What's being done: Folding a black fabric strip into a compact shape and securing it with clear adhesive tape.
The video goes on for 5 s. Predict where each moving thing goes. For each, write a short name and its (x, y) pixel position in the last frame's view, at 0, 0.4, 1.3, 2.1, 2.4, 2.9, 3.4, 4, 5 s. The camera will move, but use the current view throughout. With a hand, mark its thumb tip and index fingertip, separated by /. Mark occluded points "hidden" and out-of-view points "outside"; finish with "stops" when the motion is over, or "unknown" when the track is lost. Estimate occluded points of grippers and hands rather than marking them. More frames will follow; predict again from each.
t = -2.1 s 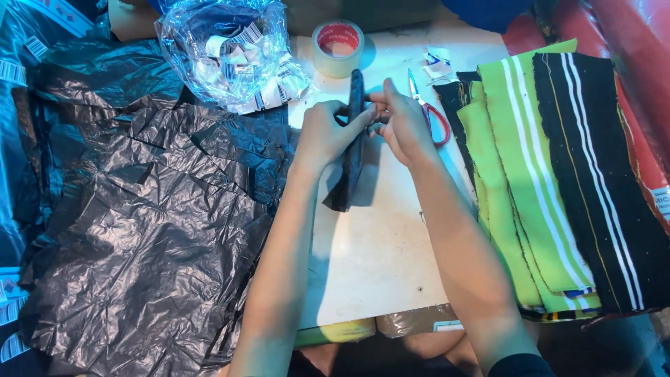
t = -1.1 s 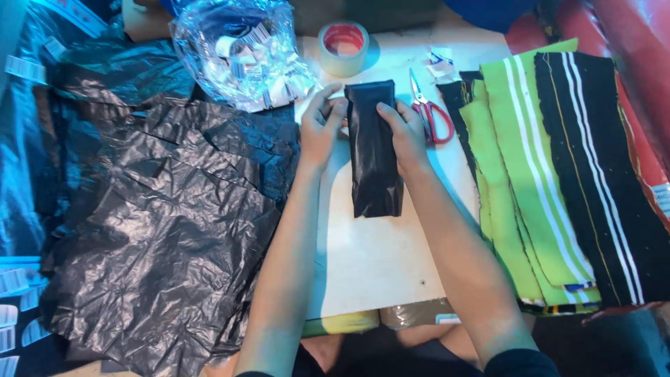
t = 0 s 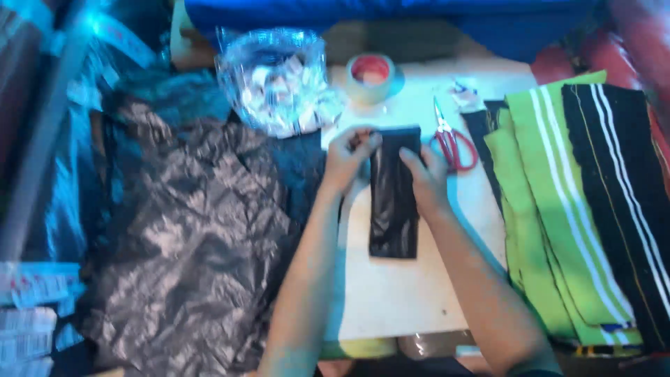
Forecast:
folded black plastic-wrapped packet: (395, 192) (393, 179) (380, 179) stops
clear tape roll with red core: (370, 79) (370, 79) (370, 79) (370, 79) (370, 79) (381, 76) (415, 113) (402, 115) (393, 136)
left hand: (376, 138)/(375, 131) (373, 127)/(366, 121) (352, 121)/(354, 117) (353, 123)/(359, 114) (347, 125)/(355, 116) (348, 124)/(356, 111) (381, 136)/(377, 97) (388, 144)/(388, 132) (372, 126)/(374, 119)
right hand: (401, 146)/(399, 145) (397, 136)/(401, 125) (373, 139)/(396, 122) (367, 151)/(374, 124) (375, 107)/(377, 82) (384, 99)/(387, 99) (408, 146)/(402, 133) (406, 135)/(403, 123) (404, 153)/(396, 147)

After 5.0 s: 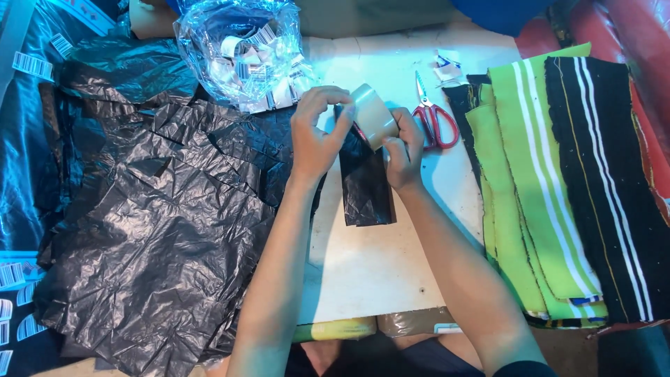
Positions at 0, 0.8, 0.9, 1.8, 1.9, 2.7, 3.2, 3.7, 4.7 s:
clear tape roll with red core: (372, 116) (370, 110) (373, 110) (393, 115) (395, 112) (397, 114) (398, 113) (400, 114) (395, 117)
left hand: (350, 105)/(352, 97) (370, 119)/(359, 86) (377, 122)/(362, 84) (395, 145)/(399, 106) (397, 141)/(404, 109) (391, 143)/(401, 111) (388, 140)/(400, 110) (376, 123)/(398, 101) (389, 137)/(377, 113)
right hand: (388, 135)/(380, 129) (407, 111)/(397, 96) (410, 109)/(399, 95) (410, 109)/(415, 85) (411, 106)/(423, 82) (422, 101)/(424, 75) (423, 103)/(422, 77) (423, 99)/(424, 77) (409, 105)/(411, 83)

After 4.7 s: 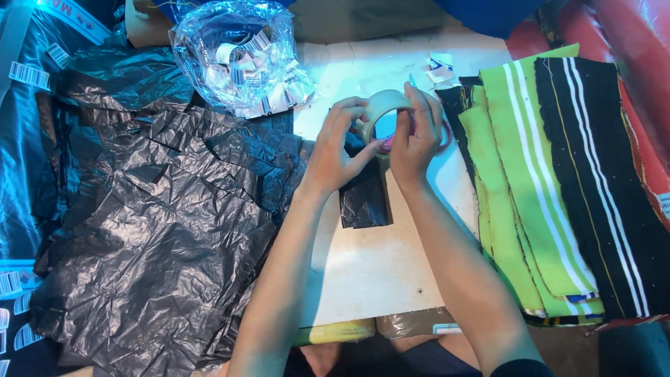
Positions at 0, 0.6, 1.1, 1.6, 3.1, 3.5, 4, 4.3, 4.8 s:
clear tape roll with red core: (389, 120) (385, 122) (388, 121) (386, 123) (389, 118) (387, 118) (401, 118) (394, 120) (402, 113)
left hand: (384, 140)/(371, 117) (371, 131)/(369, 123) (376, 131)/(370, 114) (374, 130)/(367, 126) (359, 126)/(362, 124) (360, 126)/(362, 123) (371, 133)/(374, 131) (360, 129)/(362, 120) (376, 132)/(368, 100)
right hand: (404, 108)/(405, 86) (400, 110)/(403, 87) (403, 107)/(407, 86) (401, 109)/(404, 88) (409, 100)/(405, 85) (406, 99)/(400, 84) (417, 94)/(412, 82) (414, 97)/(410, 86) (423, 92)/(420, 82)

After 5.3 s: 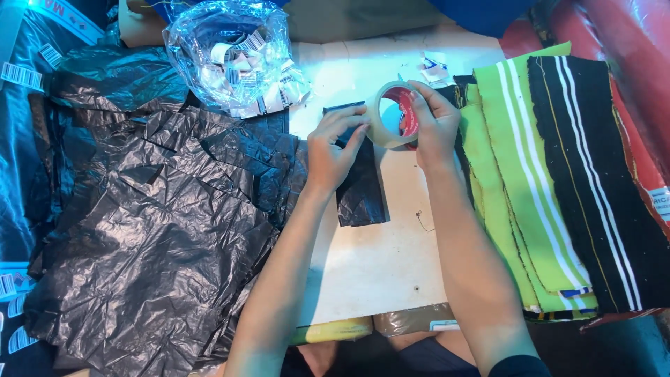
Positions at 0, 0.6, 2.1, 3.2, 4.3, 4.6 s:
clear tape roll with red core: (397, 114) (377, 100) (362, 87) (354, 79) (322, 59) (330, 60)
red-handled scissors: (429, 117) (429, 117) (429, 117) (429, 117) (377, 146) (351, 149)
left hand: (366, 124)/(369, 115) (337, 108)/(348, 107) (345, 113)/(309, 112) (337, 105)/(301, 105) (301, 94)/(281, 106) (309, 94)/(287, 107)
right hand: (417, 93)/(412, 83) (367, 129)/(397, 71) (373, 116)/(397, 75) (401, 97)/(411, 77) (375, 161)/(379, 138) (354, 168)/(357, 145)

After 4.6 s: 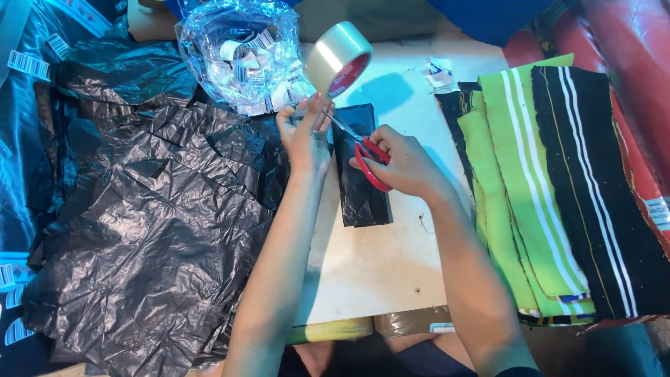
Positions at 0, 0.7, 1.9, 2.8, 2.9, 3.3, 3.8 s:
clear tape roll with red core: (338, 60) (357, 67) (360, 72) (342, 67) (337, 67) (376, 107) (381, 107)
red-handled scissors: (363, 150) (358, 145) (360, 143) (353, 150) (355, 156) (407, 150) (408, 151)
left hand: (316, 93)/(293, 105) (333, 101)/(309, 110) (329, 101)/(312, 109) (321, 100)/(294, 110) (319, 99)/(290, 111) (338, 104)/(291, 105) (314, 105)/(296, 102)
right hand: (359, 169)/(362, 146) (354, 150)/(356, 139) (356, 148)/(355, 142) (352, 156)/(351, 150) (353, 161)/(354, 155) (400, 157)/(415, 138) (382, 138)/(391, 86)

